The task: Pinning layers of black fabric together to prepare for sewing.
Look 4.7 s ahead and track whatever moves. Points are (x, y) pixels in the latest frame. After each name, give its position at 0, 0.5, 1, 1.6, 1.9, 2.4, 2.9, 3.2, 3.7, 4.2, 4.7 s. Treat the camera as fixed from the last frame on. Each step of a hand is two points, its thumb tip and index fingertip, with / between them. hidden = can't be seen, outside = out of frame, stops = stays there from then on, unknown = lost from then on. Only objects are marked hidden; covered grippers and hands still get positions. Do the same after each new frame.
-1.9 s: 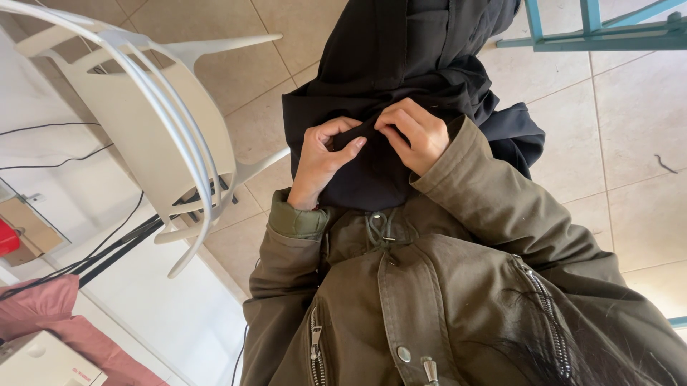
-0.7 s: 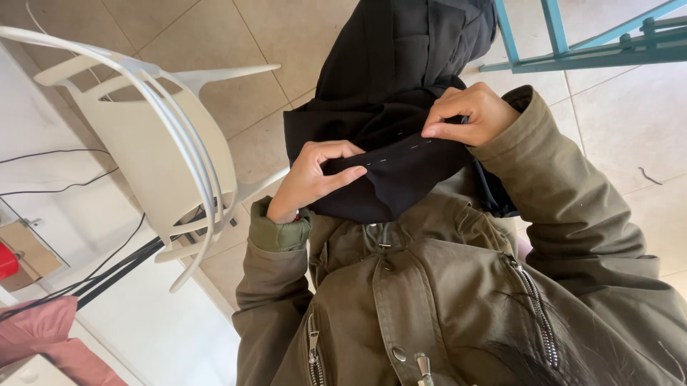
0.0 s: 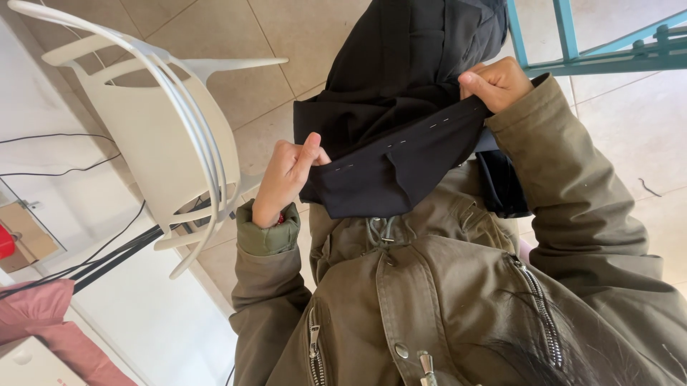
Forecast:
left hand: (318, 136)/(325, 167) (308, 123)/(323, 164) (299, 127)/(302, 162) (271, 126)/(287, 161) (345, 184)/(307, 159) (347, 185)/(313, 170) (333, 191)/(312, 167) (300, 150)/(320, 173) (351, 150)/(347, 151) (378, 194)/(374, 162) (354, 182)/(351, 152)
right hand: (463, 77)/(471, 104) (464, 69)/(466, 103) (492, 71)/(478, 110) (498, 78)/(487, 102) (467, 138)/(501, 93) (463, 145)/(478, 118) (505, 140)/(513, 105) (486, 86)/(486, 105) (443, 109)/(447, 101) (410, 166)/(407, 148) (458, 107)/(460, 98)

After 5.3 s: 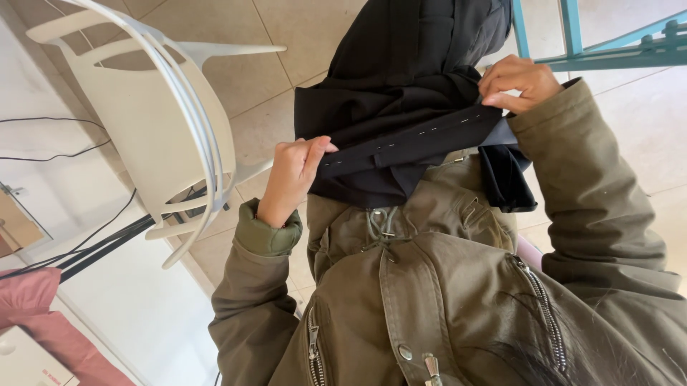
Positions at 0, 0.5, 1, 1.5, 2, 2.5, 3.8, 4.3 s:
left hand: (328, 140)/(334, 147) (382, 154)/(376, 135) (374, 140)/(372, 132) (379, 146)/(377, 129) (381, 151)/(372, 135) (359, 157)/(355, 138) (352, 134)/(357, 125) (366, 133)/(369, 129)
right hand: (484, 101)/(487, 99) (476, 103)/(480, 98) (475, 99)/(478, 95) (403, 152)/(407, 146) (405, 152)/(409, 146) (510, 372)/(518, 371) (456, 120)/(484, 115) (433, 134)/(431, 109)

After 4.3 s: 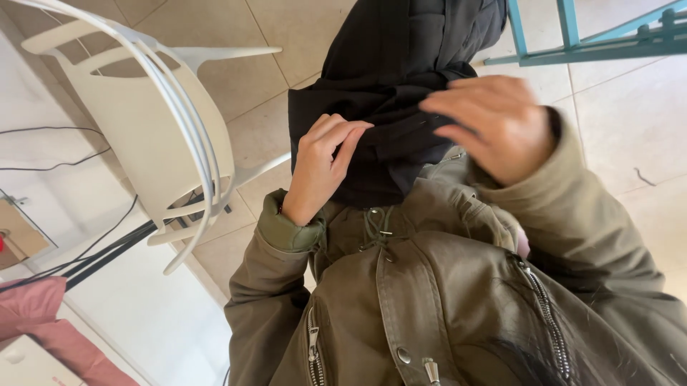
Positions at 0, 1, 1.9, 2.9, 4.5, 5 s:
left hand: (363, 129)/(366, 125) (389, 150)/(382, 133) (366, 144)/(359, 115) (374, 144)/(372, 143) (361, 138)/(355, 138) (361, 134)/(356, 134)
right hand: (431, 129)/(428, 103) (390, 129)/(389, 125) (386, 138)/(385, 134) (412, 122)/(412, 115) (527, 306)/(511, 318) (456, 251)/(447, 244)

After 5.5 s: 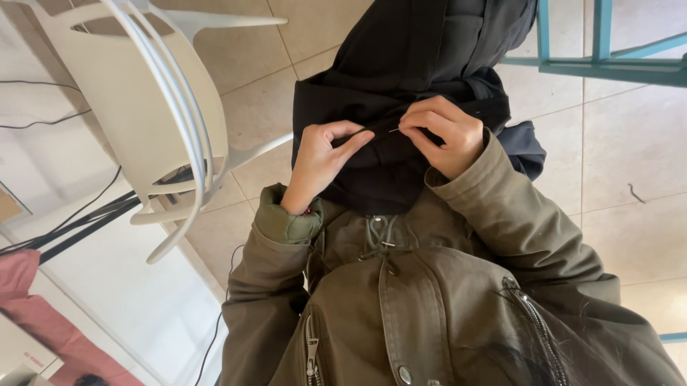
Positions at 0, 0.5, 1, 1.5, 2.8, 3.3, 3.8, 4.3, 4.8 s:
left hand: (371, 135)/(367, 134) (372, 135)/(371, 134) (372, 136)/(375, 133) (378, 138)/(382, 133) (384, 141)/(388, 134) (388, 140)/(392, 134) (391, 142)/(393, 136) stops
right hand: (406, 126)/(408, 120) (406, 129)/(403, 124) (408, 130)/(404, 124) (408, 136)/(403, 128) (414, 135)/(410, 133) (414, 136)/(412, 136) stops

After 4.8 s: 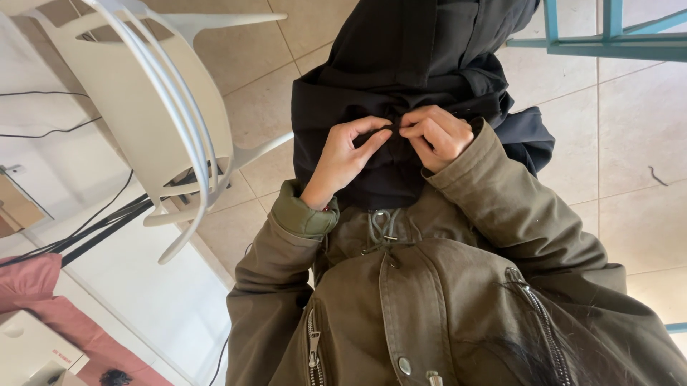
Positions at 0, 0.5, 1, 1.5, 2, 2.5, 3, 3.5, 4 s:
black fabric garment: (392, 129) (395, 129) (394, 127) (394, 130) (400, 126) (406, 132) (418, 145) (394, 130) (395, 131)
left hand: (389, 136)/(389, 127) (388, 138)/(390, 130) (386, 137)/(388, 129) (394, 155)/(395, 147) (380, 139)/(378, 137) (348, 134)/(334, 148) (355, 194)/(321, 174) (361, 185)/(339, 163) (377, 185)/(364, 154)
right hand: (409, 130)/(411, 131) (412, 130)/(409, 124) (414, 128)/(413, 120) (423, 122)/(438, 117) (444, 100)/(464, 97) (481, 84)/(495, 82) (534, 169)/(560, 116) (470, 164)/(516, 122) (451, 151)/(460, 136)

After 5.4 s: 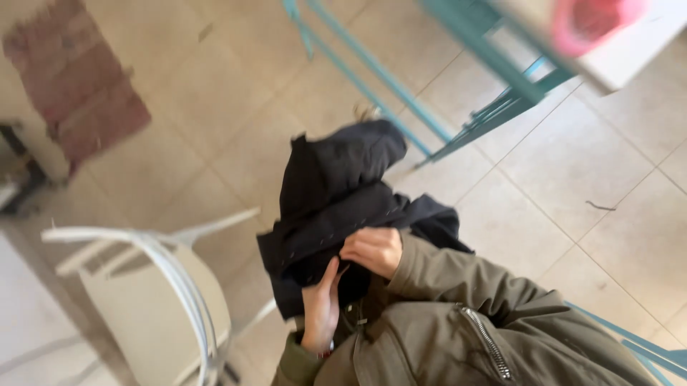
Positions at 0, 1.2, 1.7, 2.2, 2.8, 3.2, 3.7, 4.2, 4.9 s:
black fabric garment: (338, 231) (356, 240) (372, 242) (343, 238) (335, 239) (337, 235) (336, 236) (337, 234) (343, 249)
metal thread snips: hidden hidden hidden hidden (360, 256) (362, 258) (367, 258) (377, 244) (610, 164)
left hand: (332, 264)/(333, 252) (340, 258)/(334, 245) (353, 257)/(355, 249) (337, 252)/(338, 240) (340, 272)/(334, 258) (346, 276)/(339, 261) (344, 277)/(337, 262) (343, 277)/(335, 261) (317, 272)/(301, 246)

